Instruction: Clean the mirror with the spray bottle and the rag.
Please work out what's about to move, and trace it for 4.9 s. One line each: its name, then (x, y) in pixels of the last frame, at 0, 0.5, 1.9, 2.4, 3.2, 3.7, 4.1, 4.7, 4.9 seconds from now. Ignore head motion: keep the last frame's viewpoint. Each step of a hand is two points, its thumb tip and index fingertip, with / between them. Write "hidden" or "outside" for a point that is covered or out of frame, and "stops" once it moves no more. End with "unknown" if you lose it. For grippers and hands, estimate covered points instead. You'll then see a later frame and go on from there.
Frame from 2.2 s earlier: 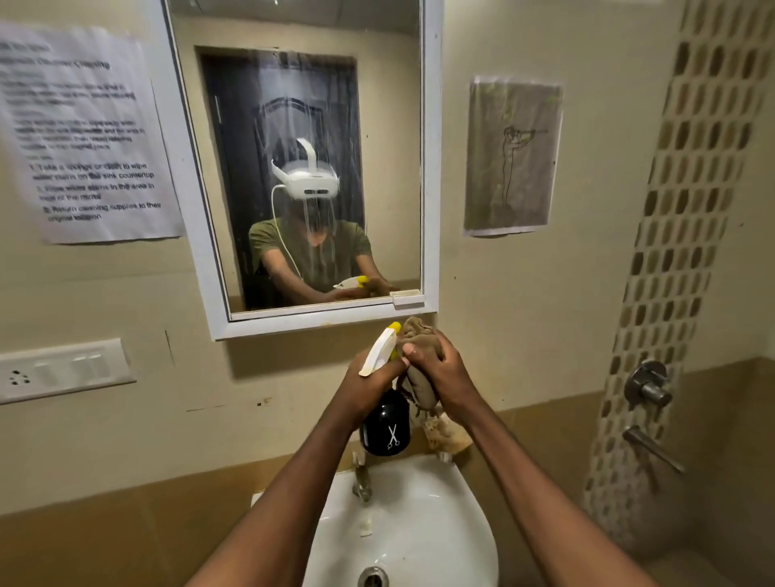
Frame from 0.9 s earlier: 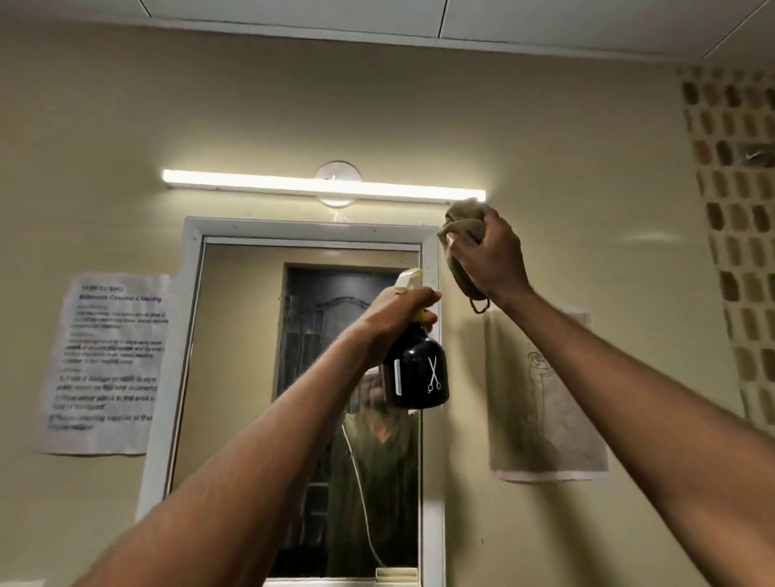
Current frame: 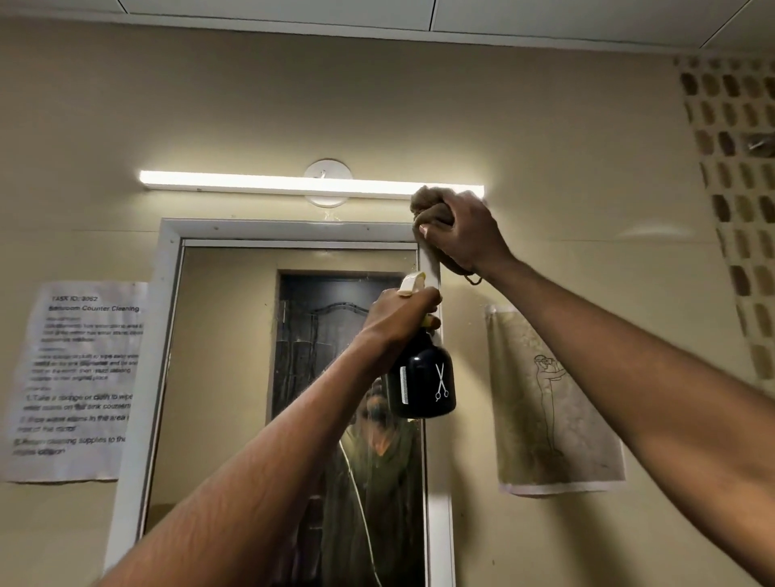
black spray bottle: (420, 363) (416, 406) (409, 441) (418, 460) (420, 476) (417, 492) (420, 495) (412, 517) (423, 521)
brown rag: (436, 224) (432, 233) (432, 267) (438, 304) (437, 291) (437, 303) (435, 292) (439, 378) (436, 317)
left hand: (443, 294)/(439, 308) (439, 333)/(442, 346) (429, 362)/(432, 377) (444, 380)/(443, 389) (439, 392)/(438, 405) (439, 407)/(439, 416) (438, 408)/(441, 429) (436, 430)/(433, 447) (444, 431)/(443, 452)
right hand: (425, 228)/(428, 197) (425, 237)/(434, 206) (428, 253)/(435, 231) (433, 296)/(438, 271) (433, 276)/(442, 253) (432, 291)/(439, 268) (431, 276)/(438, 253) (435, 366)/(443, 338) (430, 304)/(439, 283)

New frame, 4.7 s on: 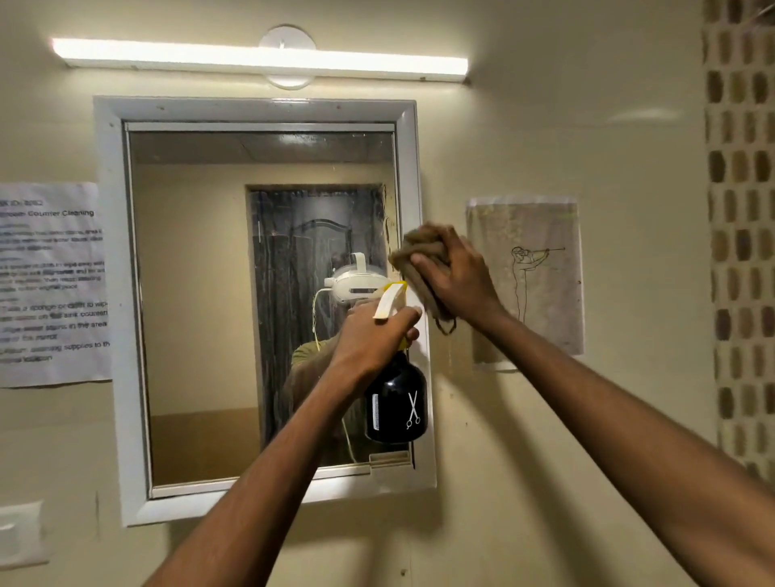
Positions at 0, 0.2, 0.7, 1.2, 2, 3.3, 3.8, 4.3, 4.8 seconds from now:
black spray bottle: (396, 382) (405, 386) (405, 410) (402, 429) (406, 458) (411, 521) (407, 540) (410, 550) (410, 573)
brown rag: (419, 266) (416, 205) (421, 286) (416, 217) (420, 268) (424, 362) (419, 280) (420, 304) (428, 401)
left hand: (417, 308)/(414, 326) (424, 310)/(423, 329) (422, 333)/(422, 351) (427, 351)/(426, 364) (421, 374)/(419, 396) (434, 429)/(424, 448) (432, 448)/(421, 471) (434, 457)/(428, 476) (435, 480)/(435, 493)
right hand: (415, 254)/(423, 228) (409, 191)/(419, 169) (417, 279)/(425, 250) (410, 204)/(422, 178) (417, 258)/(428, 230) (420, 357)/(427, 327) (410, 269)/(421, 244) (414, 297)/(422, 272) (423, 408)/(422, 376)

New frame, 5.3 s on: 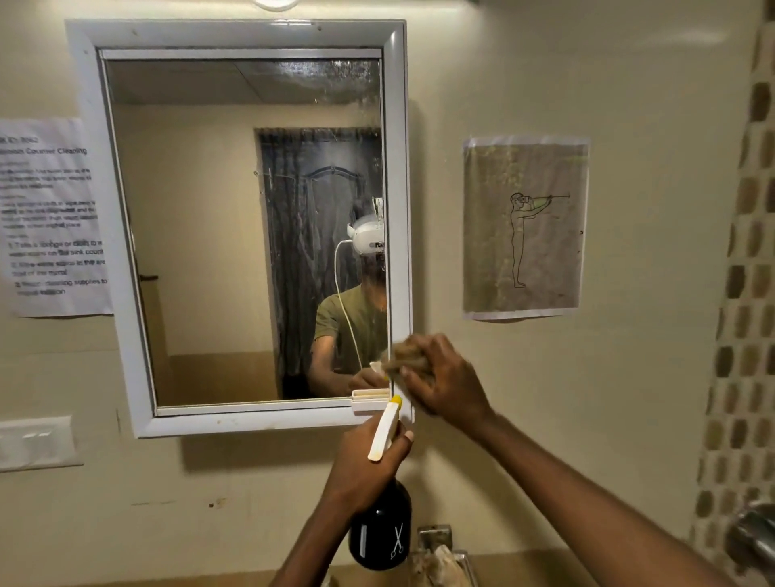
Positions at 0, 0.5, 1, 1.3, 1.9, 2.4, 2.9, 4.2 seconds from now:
black spray bottle: (380, 503) (381, 514) (358, 551) (352, 550) (357, 543) (360, 531) (342, 527) (309, 537)
brown rag: (409, 362) (410, 330) (419, 409) (402, 422) (399, 417) (405, 413) (379, 408) (346, 407)
left hand: (409, 432)/(402, 442) (408, 441)/(398, 454) (383, 473)/(377, 489) (380, 468)/(374, 486) (385, 465)/(378, 483) (382, 456)/(375, 472) (365, 453)/(361, 466) (335, 461)/(330, 474)
right hand: (402, 367)/(406, 339) (403, 329)/(408, 300) (411, 423)/(422, 391) (404, 440)/(402, 405) (390, 431)/(401, 401) (402, 421)/(405, 393) (376, 406)/(370, 391) (349, 418)/(347, 398)

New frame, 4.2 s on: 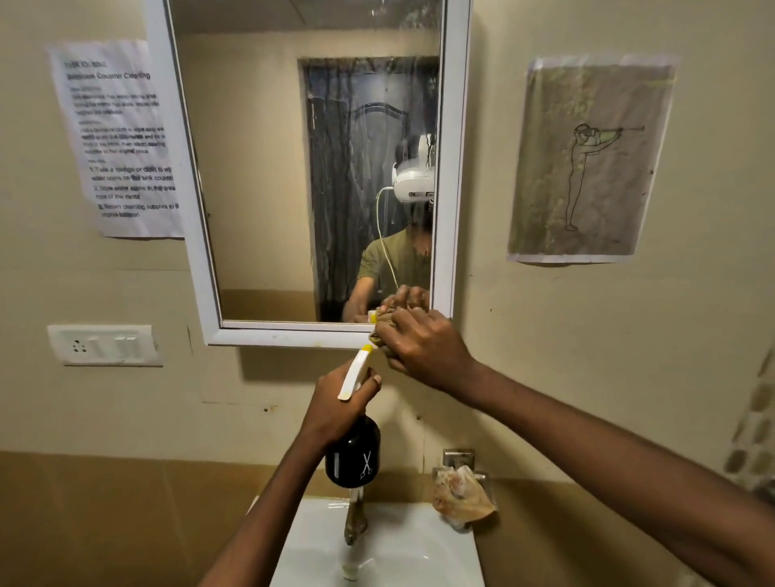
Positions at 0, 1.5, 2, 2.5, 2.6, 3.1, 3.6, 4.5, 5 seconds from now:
black spray bottle: (352, 434) (295, 457) (280, 453) (256, 446) (254, 447) (240, 448) (230, 452) (208, 445) (190, 441)
brown rag: (387, 332) (368, 340) (333, 347) (322, 345) (332, 348) (322, 346) (318, 347) (297, 345) (213, 343)
left hand: (376, 376)/(371, 387) (324, 400)/(320, 409) (304, 396)/(302, 404) (284, 389)/(281, 400) (283, 392)/(280, 401) (271, 392)/(269, 401) (260, 395)/(258, 407) (236, 386)/(235, 397) (216, 387)/(217, 395)
right hand: (390, 342)/(389, 324) (370, 344)/(370, 334) (334, 347)/(332, 335) (326, 347)/(325, 336) (336, 347)/(333, 334) (326, 347)/(322, 335) (327, 352)/(322, 333) (306, 346)/(305, 333) (224, 344)/(221, 332)

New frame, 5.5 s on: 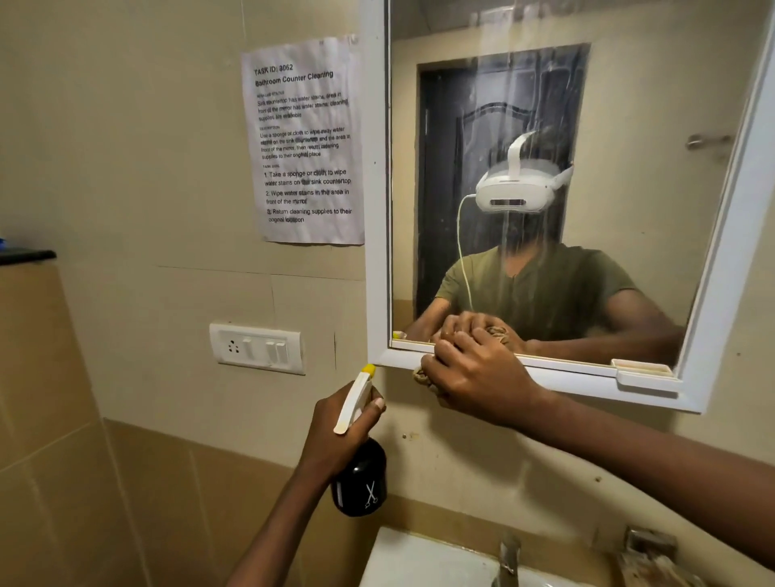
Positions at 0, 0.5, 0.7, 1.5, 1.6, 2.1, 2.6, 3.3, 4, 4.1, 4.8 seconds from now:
black spray bottle: (358, 460) (315, 447) (290, 442) (298, 416) (297, 403) (304, 396) (304, 355) (309, 280) (304, 257) (300, 239) (311, 182)
brown rag: (427, 374) (382, 374) (379, 363) (379, 345) (371, 297) (371, 347) (365, 225) (376, 236) (372, 213) (372, 187) (382, 193)
left hand: (380, 401)/(378, 410) (348, 391)/(344, 401) (326, 383)/(332, 394) (337, 349)/(334, 378) (332, 334)/(339, 358) (341, 316)/(336, 352) (339, 269)/(338, 303) (337, 185)/(350, 217) (337, 161)/(347, 201) (338, 138)/(350, 175) (331, 63)/(345, 118)
right hand: (438, 366)/(438, 356) (395, 364)/(393, 358) (385, 369)/(389, 353) (371, 348)/(386, 331) (360, 300)/(380, 282) (361, 350)/(373, 330) (357, 231)/(382, 214) (369, 249)/(385, 221) (360, 221)/(387, 203) (364, 195)/(389, 173) (362, 215)/(384, 196)

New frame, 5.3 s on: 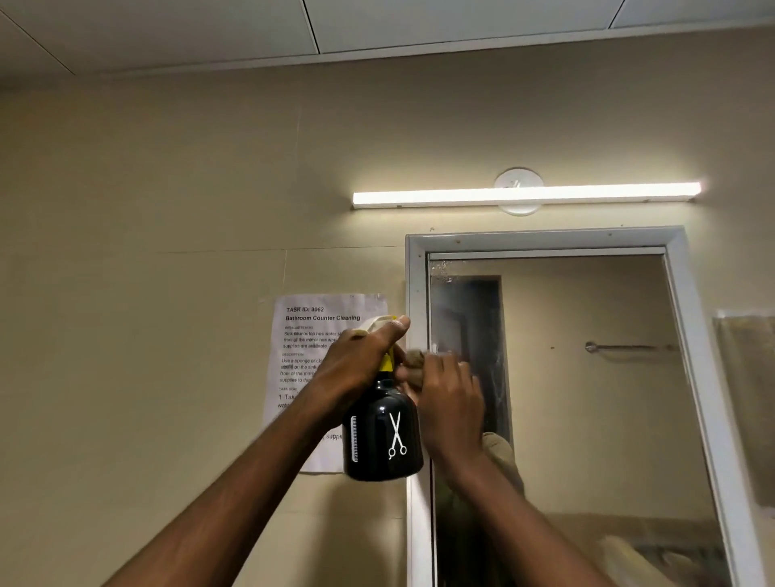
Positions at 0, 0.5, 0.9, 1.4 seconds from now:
black spray bottle: (383, 414) (383, 404) (385, 376) (385, 357)
brown rag: (413, 364) (417, 383) (413, 317) (414, 337)
left hand: (411, 316)/(413, 359) (411, 306)/(409, 345) (410, 286)/(416, 326) (410, 271)/(409, 303)
right hand: (407, 381)/(424, 366) (404, 403)/(425, 384) (401, 335)/(426, 318) (401, 368)/(422, 343)

